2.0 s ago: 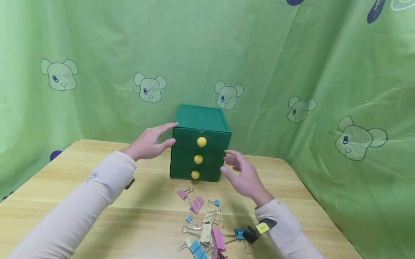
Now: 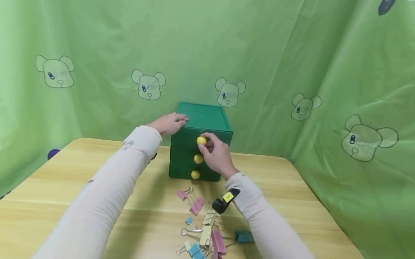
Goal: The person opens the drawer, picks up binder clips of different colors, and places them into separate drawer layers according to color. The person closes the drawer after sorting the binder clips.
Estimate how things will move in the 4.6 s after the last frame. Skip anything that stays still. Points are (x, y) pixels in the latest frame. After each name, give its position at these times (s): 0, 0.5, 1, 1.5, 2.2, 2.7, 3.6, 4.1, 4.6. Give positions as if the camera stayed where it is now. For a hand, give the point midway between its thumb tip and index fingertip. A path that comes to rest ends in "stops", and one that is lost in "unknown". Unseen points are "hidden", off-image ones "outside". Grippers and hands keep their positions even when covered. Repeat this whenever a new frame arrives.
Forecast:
green top drawer with yellow knob: (202, 139) (203, 141) (202, 145) (202, 146) (202, 150) (202, 151) (203, 155) stops
right hand: (210, 141) (211, 143) (210, 148) (209, 149) (210, 155) (210, 159) (212, 166) (218, 168) (226, 176)

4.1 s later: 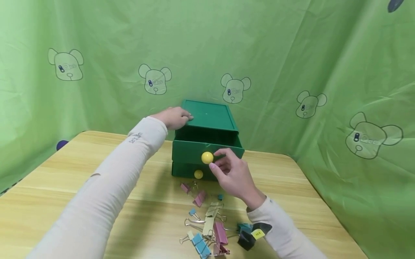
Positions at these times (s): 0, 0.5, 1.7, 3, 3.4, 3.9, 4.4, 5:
right hand: (222, 161) (230, 170) (237, 202) (228, 235) (228, 231) (229, 229) (227, 227) (226, 225)

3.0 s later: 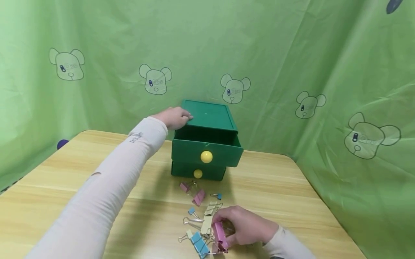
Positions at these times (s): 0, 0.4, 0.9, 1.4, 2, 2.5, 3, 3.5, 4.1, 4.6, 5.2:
large pink binder clip: (220, 231) (220, 229) (219, 228) (218, 226) (218, 224) (218, 221) (219, 213) (219, 205) (218, 191) (218, 183) (216, 174)
right hand: (227, 234) (227, 230) (228, 228) (227, 226) (225, 224) (225, 221) (227, 213) (227, 205) (227, 193) (227, 185) (227, 177)

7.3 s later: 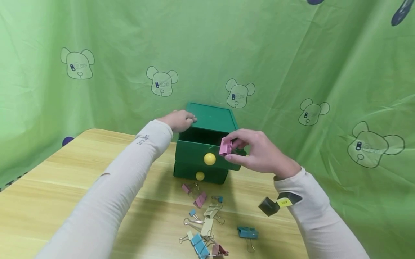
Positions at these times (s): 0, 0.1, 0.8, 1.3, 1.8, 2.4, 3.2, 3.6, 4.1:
large pink binder clip: (226, 147) (226, 147) (224, 140) (224, 136) (222, 133) (219, 134) hidden hidden hidden
right hand: (235, 150) (234, 150) (234, 143) (234, 138) (232, 134) (231, 133) (240, 123) (235, 126) (236, 125)

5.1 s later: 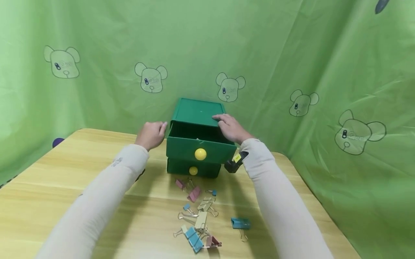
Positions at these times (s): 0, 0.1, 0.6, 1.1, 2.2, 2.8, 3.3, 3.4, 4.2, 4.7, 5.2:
small pink binder clip: (180, 184) (180, 184) (180, 184) (179, 184) (174, 181) (168, 176) (162, 174) (162, 173) (157, 167) (155, 163) (155, 154)
left hand: (175, 130) (176, 138) (179, 172) (193, 186) (182, 185) (183, 180) (178, 177) (177, 177) (173, 172) (171, 167) (172, 159)

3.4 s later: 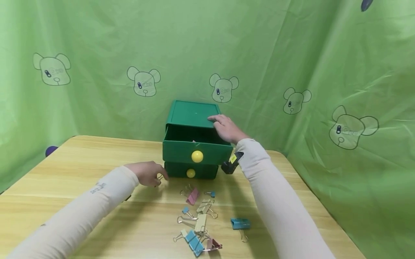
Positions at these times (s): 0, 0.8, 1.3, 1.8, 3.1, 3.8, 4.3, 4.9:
small pink binder clip: (158, 178) (153, 172) (151, 167) (150, 158) (150, 148) (150, 147) (152, 145) (153, 145)
left hand: (174, 181) (169, 175) (168, 170) (168, 162) (170, 152) (170, 150) (172, 149) (173, 150)

